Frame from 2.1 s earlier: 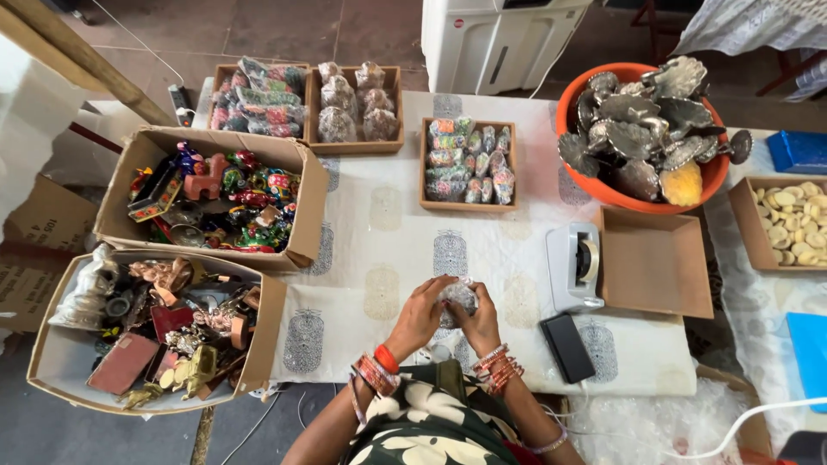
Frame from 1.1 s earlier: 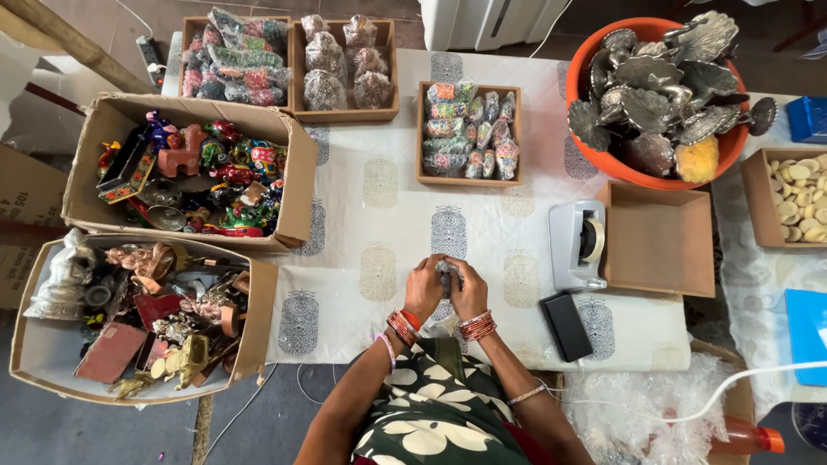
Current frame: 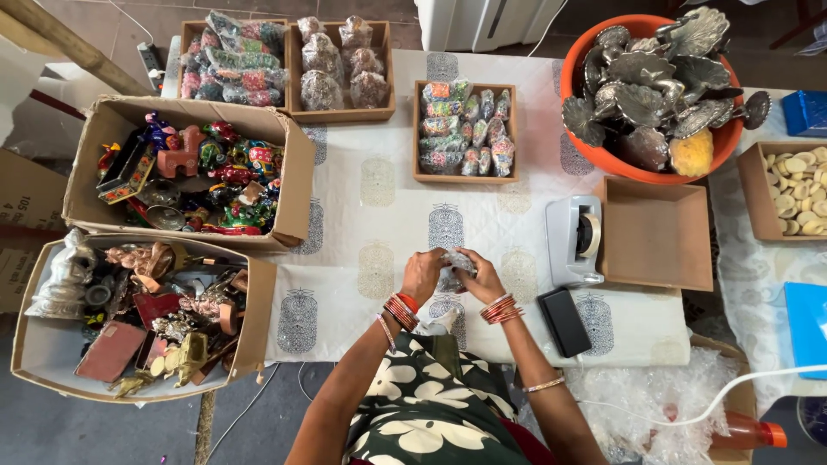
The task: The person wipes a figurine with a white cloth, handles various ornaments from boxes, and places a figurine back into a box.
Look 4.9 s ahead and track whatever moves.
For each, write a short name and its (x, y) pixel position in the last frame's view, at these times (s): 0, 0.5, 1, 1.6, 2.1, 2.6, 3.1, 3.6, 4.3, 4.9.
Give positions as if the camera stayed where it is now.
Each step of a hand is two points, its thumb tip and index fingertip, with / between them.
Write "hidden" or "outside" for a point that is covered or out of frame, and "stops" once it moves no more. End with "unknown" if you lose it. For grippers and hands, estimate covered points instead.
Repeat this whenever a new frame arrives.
left hand: (439, 260)/(445, 258) (451, 265)/(449, 263) (450, 263)/(451, 240) (453, 258)/(458, 234) (458, 273)/(455, 259) (437, 268)/(441, 253) (448, 266)/(443, 255) (437, 265)/(429, 252) (438, 262)/(438, 252) (446, 262)/(438, 255)
right hand: (455, 268)/(455, 247) (470, 272)/(461, 256) (467, 268)/(462, 252) (469, 267)/(476, 254) (467, 272)/(475, 259) (457, 268)/(464, 242) (461, 277)/(469, 255) (448, 268)/(457, 259) (451, 267)/(458, 257) (450, 281)/(465, 261)

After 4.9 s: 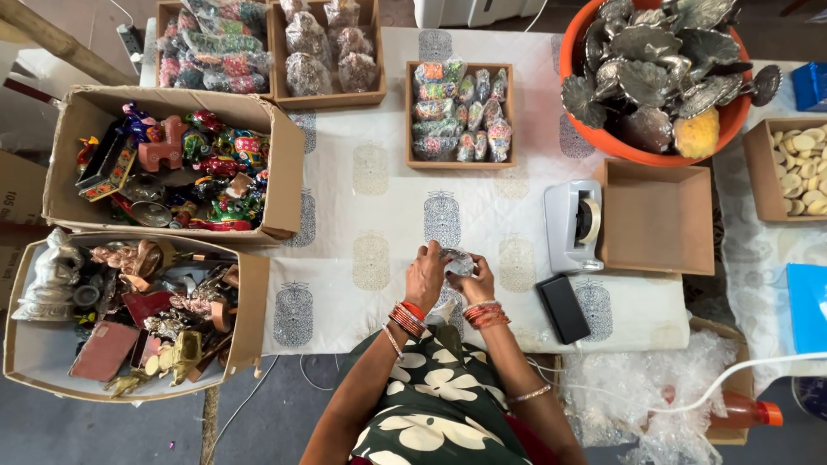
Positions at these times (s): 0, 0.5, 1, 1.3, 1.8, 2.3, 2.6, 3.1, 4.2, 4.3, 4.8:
left hand: (443, 257)/(435, 251) (446, 276)/(434, 252) (440, 277)/(428, 260) (435, 275)/(425, 256) (439, 277)/(427, 261) (443, 266)/(446, 256) stops
right hand: (448, 276)/(463, 255) (449, 276)/(459, 263) (449, 275)/(458, 266) (454, 274)/(462, 259) (460, 269)/(467, 258) (460, 274)/(467, 261) (462, 269)/(463, 254) (469, 262)/(469, 250) (448, 264)/(460, 252) stops

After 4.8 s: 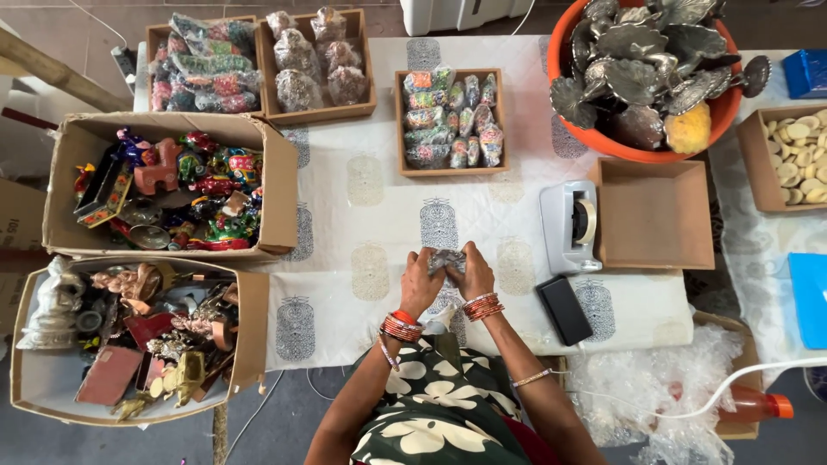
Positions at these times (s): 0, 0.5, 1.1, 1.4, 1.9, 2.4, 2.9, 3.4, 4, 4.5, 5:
bubble-wrapped silver figurine: (447, 262) (446, 265) (449, 260) (449, 259) (446, 260) (448, 262) (434, 266) (456, 266) (489, 277) (385, 229) (335, 178)
left hand: (439, 269)/(434, 250) (440, 272)/(435, 254) (440, 267)/(436, 247) (442, 268)/(436, 251) (435, 271)/(430, 249) (439, 272)/(435, 251) (426, 275)/(418, 249) (429, 295)/(439, 270) (484, 308)/(480, 289) (398, 230)/(400, 223) (346, 183)/(336, 175)
right hand: (446, 264)/(464, 255) (450, 270)/(464, 262) (452, 263)/(466, 257) (450, 260)/(465, 254) (446, 262)/(463, 254) (447, 263)/(462, 254) (442, 266)/(454, 250) (477, 283)/(485, 285) (502, 301)/(515, 301) (409, 253)/(412, 236) (375, 166)/(378, 152)

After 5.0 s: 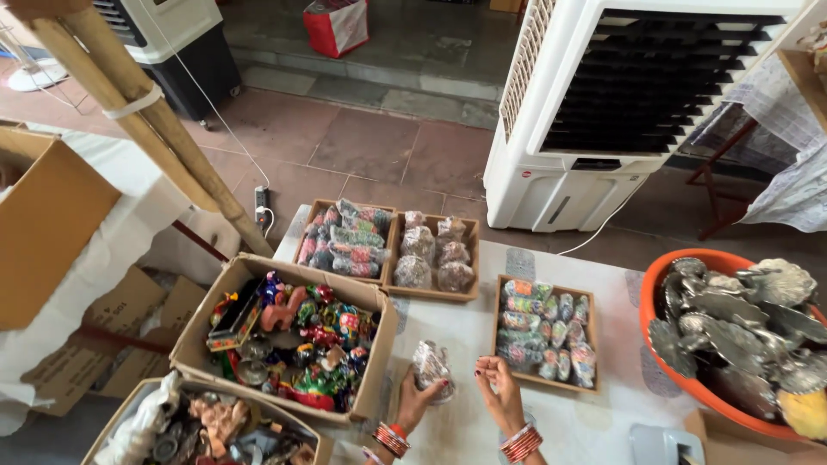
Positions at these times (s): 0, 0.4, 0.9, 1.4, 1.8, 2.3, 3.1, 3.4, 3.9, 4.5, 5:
bubble-wrapped silver figurine: (432, 369) (431, 381) (433, 386) (433, 385) (434, 385) (434, 386) (430, 385) (431, 373) (441, 283) (454, 273) (456, 269)
bubble-wrapped brownish figurine: (454, 276) (454, 276) (450, 275) (452, 270) (451, 271) (456, 270) (456, 270) (456, 270) (456, 270) (465, 261) (465, 274)
left hand: (443, 379)/(431, 365) (444, 397)/(427, 362) (444, 400)/(424, 364) (445, 402)/(422, 367) (446, 399)/(422, 365) (446, 401)/(423, 366) (444, 401)/(420, 366) (444, 388)/(420, 360) (452, 295)/(431, 282) (460, 287)/(441, 262) (460, 284)/(442, 264)
right hand: (477, 372)/(481, 358) (431, 285)/(433, 264) (459, 277)/(458, 260) (466, 271)/(459, 257) (457, 272)/(458, 256) (409, 282)/(425, 250) (405, 283)/(417, 253) (464, 279)/(466, 264) (473, 325)/(469, 312) (480, 272)/(463, 247) (482, 266)/(469, 253)

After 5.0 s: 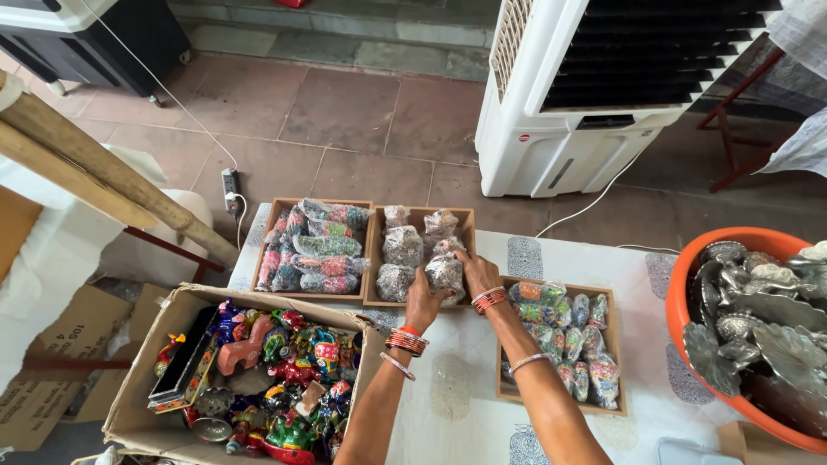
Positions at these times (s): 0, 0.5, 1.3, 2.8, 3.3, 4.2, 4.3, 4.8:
bubble-wrapped silver figurine: (443, 273) (436, 269) (431, 265) (436, 269) (429, 273) (422, 268) stops
left hand: (450, 291)/(427, 267) (439, 284)/(417, 252) (426, 282)/(404, 252) (431, 267)/(438, 253) (432, 269)/(437, 258) (478, 304)/(465, 271) (477, 305)/(463, 272) (472, 315)/(462, 277)
right hand: (474, 264)/(458, 249) (474, 266)/(462, 250) (468, 267)/(462, 254) (461, 286)/(471, 273) (432, 367)/(444, 339) outside/(454, 461) outside/(454, 460) outside/(454, 453)

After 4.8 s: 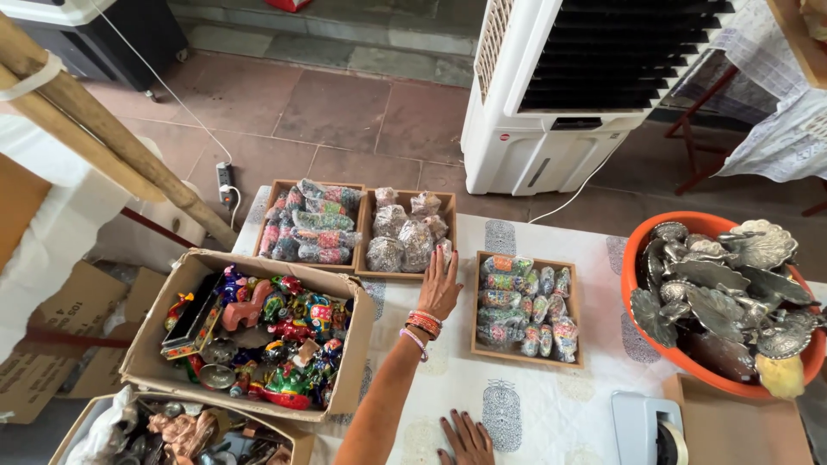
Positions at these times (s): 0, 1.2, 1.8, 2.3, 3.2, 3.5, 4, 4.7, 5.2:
left hand: (461, 286)/(452, 250) (396, 270)/(403, 246) (427, 351)/(405, 330) stops
right hand: (439, 447)/(443, 416) (438, 445)/(445, 418) (451, 217)/(449, 197) (427, 209)/(422, 193) (424, 208)/(420, 185) (446, 233)/(440, 213) (444, 236)/(436, 216) (394, 217)/(389, 203) (384, 218)/(384, 196)

